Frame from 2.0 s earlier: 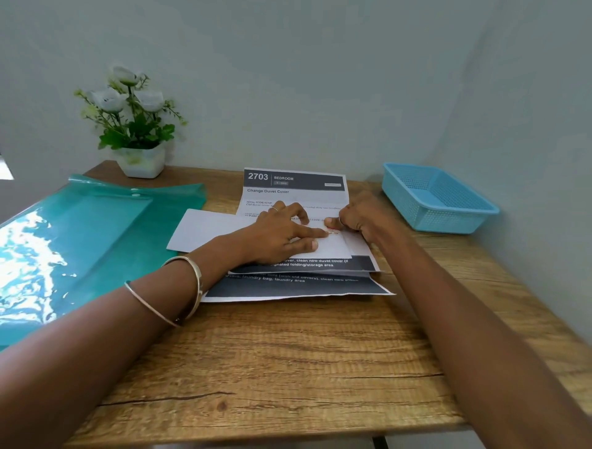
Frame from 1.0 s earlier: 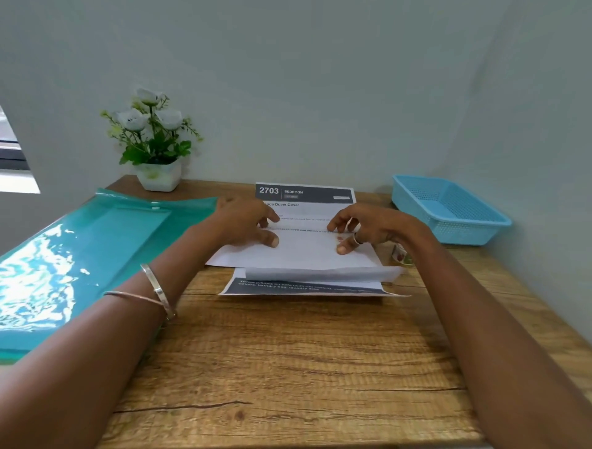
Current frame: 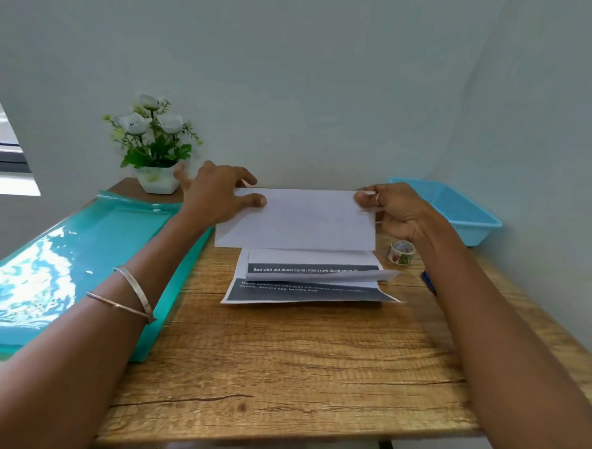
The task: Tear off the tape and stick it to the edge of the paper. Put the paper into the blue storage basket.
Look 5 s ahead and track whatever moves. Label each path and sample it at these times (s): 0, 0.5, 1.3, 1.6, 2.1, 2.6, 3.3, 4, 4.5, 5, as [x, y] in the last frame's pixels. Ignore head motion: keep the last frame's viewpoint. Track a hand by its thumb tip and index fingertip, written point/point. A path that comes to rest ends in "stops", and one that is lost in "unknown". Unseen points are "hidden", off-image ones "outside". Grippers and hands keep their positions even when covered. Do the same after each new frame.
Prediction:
white envelope: [296, 219] [312, 192] [466, 185] [453, 206] [464, 220] stops
printed sheet numbered 2703: [310, 256] [310, 256] [310, 256] [310, 256] [310, 256] [310, 256] [304, 235] [299, 233] [299, 244] [292, 250]
left hand: [266, 196]/[251, 182] [245, 171]/[246, 170] [419, 178]/[421, 174] [423, 195]/[419, 190] [412, 200]/[412, 199] [291, 194]/[293, 192] [264, 221]/[257, 220] [249, 207]/[251, 200] [249, 205]/[251, 205] [266, 230]/[273, 220]
right hand: [351, 198]/[352, 195] [376, 172]/[373, 172] [506, 185]/[526, 189] [494, 197]/[487, 198] [538, 181]/[513, 215] [351, 194]/[359, 199] [340, 220]/[339, 206] [348, 214]/[347, 203] [352, 214]/[346, 215] [306, 245]/[296, 229]

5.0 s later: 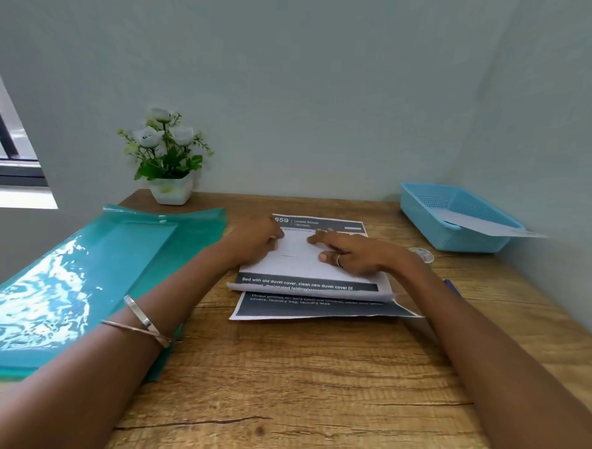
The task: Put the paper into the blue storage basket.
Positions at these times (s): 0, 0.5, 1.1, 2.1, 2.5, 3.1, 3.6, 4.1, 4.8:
printed sheet numbered 2703: [305, 259] [311, 260] [305, 264] [310, 253] [303, 263] [319, 264] [315, 260] [315, 233] [301, 245]
left hand: [278, 239]/[285, 229] [290, 247]/[296, 230] [287, 218]/[291, 238] [288, 239]/[292, 238] [293, 270]/[297, 238] [281, 289]/[296, 238] [283, 276]/[295, 256] [263, 188]/[291, 217] [277, 242]/[293, 227]
right hand: [320, 254]/[309, 238] [331, 246]/[334, 242] [345, 276]/[328, 260] [332, 241]/[328, 233] [310, 287]/[307, 277] [361, 297]/[348, 273] [352, 286]/[338, 276] [348, 210]/[346, 215] [313, 250]/[313, 246]

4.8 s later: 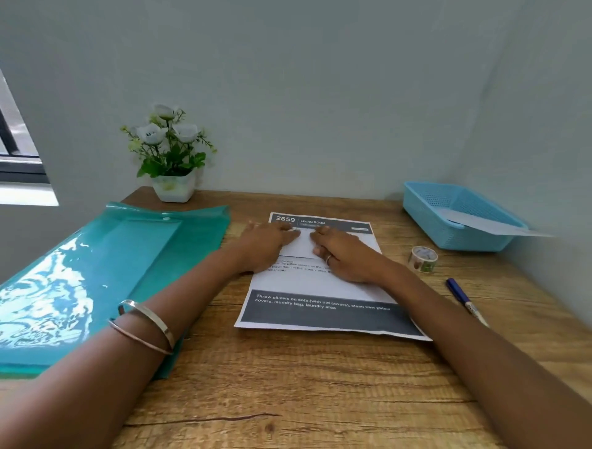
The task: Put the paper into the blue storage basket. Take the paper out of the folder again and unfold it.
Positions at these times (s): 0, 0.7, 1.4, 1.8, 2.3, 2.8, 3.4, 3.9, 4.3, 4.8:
printed sheet numbered 2703: [305, 243] [320, 245] [321, 245] [313, 246] stops
white envelope: hidden hidden hidden hidden [132, 282] [132, 282] [132, 282] [132, 275] [139, 243] [152, 159]
teal plastic folder: [111, 278] [111, 278] [111, 278] [111, 278] [118, 290] stops
left hand: [281, 240]/[296, 226] [304, 250]/[305, 229] [303, 244]/[295, 226] [174, 194]/[171, 201] [156, 229]/[133, 220] [131, 215]/[130, 213] [106, 212]/[105, 204] [117, 209]/[106, 206] [142, 211]/[119, 200] [146, 219]/[123, 206]
right hand: [318, 249]/[317, 245] [335, 252]/[338, 225] [341, 252]/[352, 238] [245, 192]/[241, 192] [182, 219]/[187, 204] [185, 210]/[182, 206] [175, 196]/[162, 201] [169, 215]/[164, 216] [160, 192]/[169, 184] [191, 103]/[194, 100]

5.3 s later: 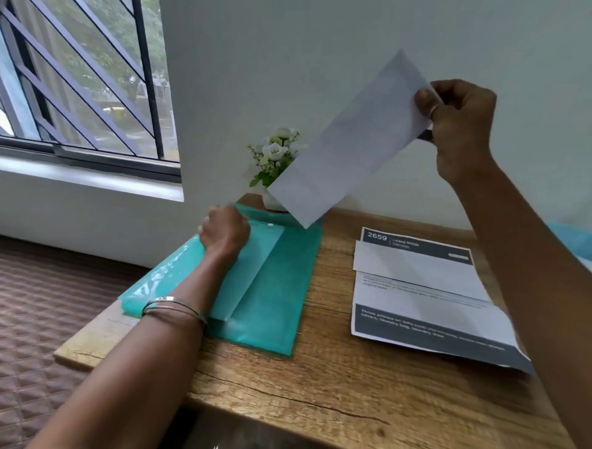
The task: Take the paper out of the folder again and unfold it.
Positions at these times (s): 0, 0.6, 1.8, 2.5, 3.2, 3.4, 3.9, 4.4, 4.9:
printed sheet numbered 2703: [418, 270] [418, 270] [418, 270] [418, 270] [401, 268] [411, 263] [455, 209] [449, 238] [447, 251]
white envelope: [353, 141] [412, 221] [379, 233] [378, 231] [337, 224] [336, 223] [327, 214] [329, 214] [355, 224]
teal plastic folder: [240, 276] [230, 269] stops
left hand: [241, 214]/[233, 219] [458, 244]/[442, 159] [401, 273]/[415, 197] [395, 258]/[410, 208] [359, 253]/[368, 202] [360, 253]/[370, 197] [354, 238]/[357, 174] [362, 244]/[369, 183] [378, 263]/[396, 200]
right hand: [417, 95]/[420, 97] [488, 202]/[493, 199] [446, 238]/[444, 226] [443, 233]/[436, 232] [433, 286]/[431, 249] [446, 258]/[446, 247] [504, 222]/[503, 194] [490, 237]/[480, 212] [476, 241]/[468, 212]

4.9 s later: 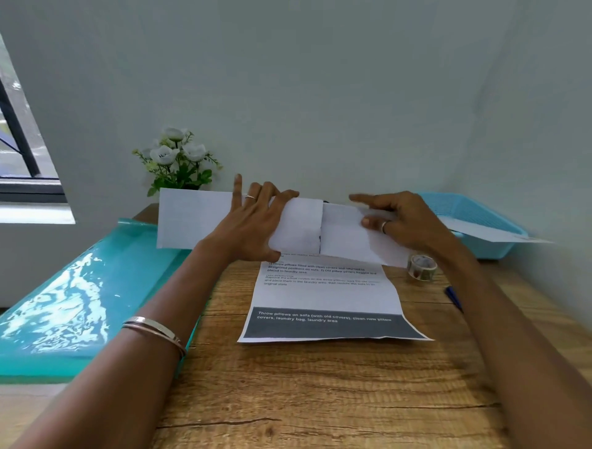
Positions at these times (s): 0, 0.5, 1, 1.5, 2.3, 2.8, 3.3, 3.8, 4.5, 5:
printed sheet numbered 2703: [352, 232] [339, 205] hidden hidden hidden hidden hidden hidden hidden hidden
white envelope: [240, 222] [239, 224] [249, 224] [249, 215] [305, 240] [292, 296] [282, 301] [308, 216] [332, 182] [296, 237]
left hand: [283, 256]/[290, 191] [287, 247]/[285, 182] [297, 247]/[294, 182] [322, 231]/[290, 154] [314, 193]/[302, 170] [302, 221]/[308, 209] [314, 224]/[319, 216] [273, 217]/[270, 200] [277, 173]/[281, 178] [242, 220]/[243, 222]
right hand: [361, 220]/[352, 194] [357, 209]/[365, 197] [339, 183]/[330, 208] [329, 209]/[347, 185] [375, 165]/[367, 158] [330, 212]/[325, 211] [331, 224]/[331, 224] [375, 201]/[380, 197] [322, 196]/[322, 192] [369, 231]/[372, 224]

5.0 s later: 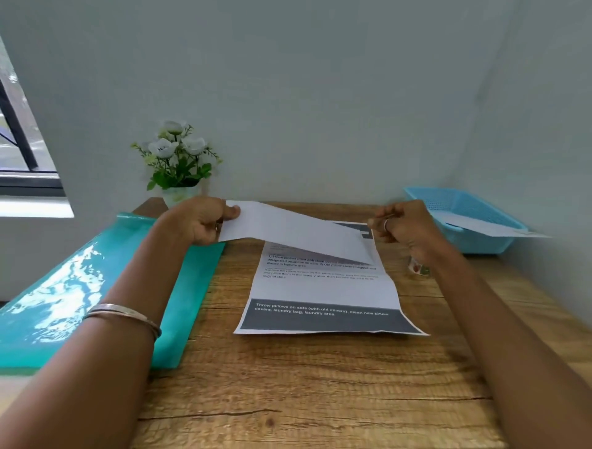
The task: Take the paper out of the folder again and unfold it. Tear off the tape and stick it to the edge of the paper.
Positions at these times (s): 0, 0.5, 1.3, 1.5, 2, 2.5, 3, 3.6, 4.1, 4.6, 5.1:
white envelope: [296, 231] [297, 250] [307, 255] stops
small patterned tape roll: [418, 267] [422, 264] [427, 262] [400, 227] [330, 223] [330, 226] [315, 217] [363, 227] [414, 257] [409, 262] hidden
small blue piece of tape: hidden hidden hidden hidden hidden hidden [331, 232] [366, 195] [402, 231] [363, 231] [327, 230]
left hand: [242, 214]/[242, 217] [244, 236]/[228, 229] [340, 219]/[330, 223] [352, 218]/[350, 219] [322, 212]/[323, 216] [323, 216]/[324, 221] [310, 211]/[311, 215] [327, 212]/[323, 223] [326, 257]/[324, 243] [327, 246]/[326, 239] [322, 228]/[323, 228]
right hand: [368, 226]/[372, 219] [349, 255]/[348, 242] [422, 260]/[406, 246] [395, 242]/[392, 214] [338, 236]/[339, 204] [340, 223]/[342, 220] [336, 227]/[338, 224] [365, 238]/[373, 196] [416, 267]/[407, 230] [368, 228]/[367, 233] [339, 233]/[335, 236]

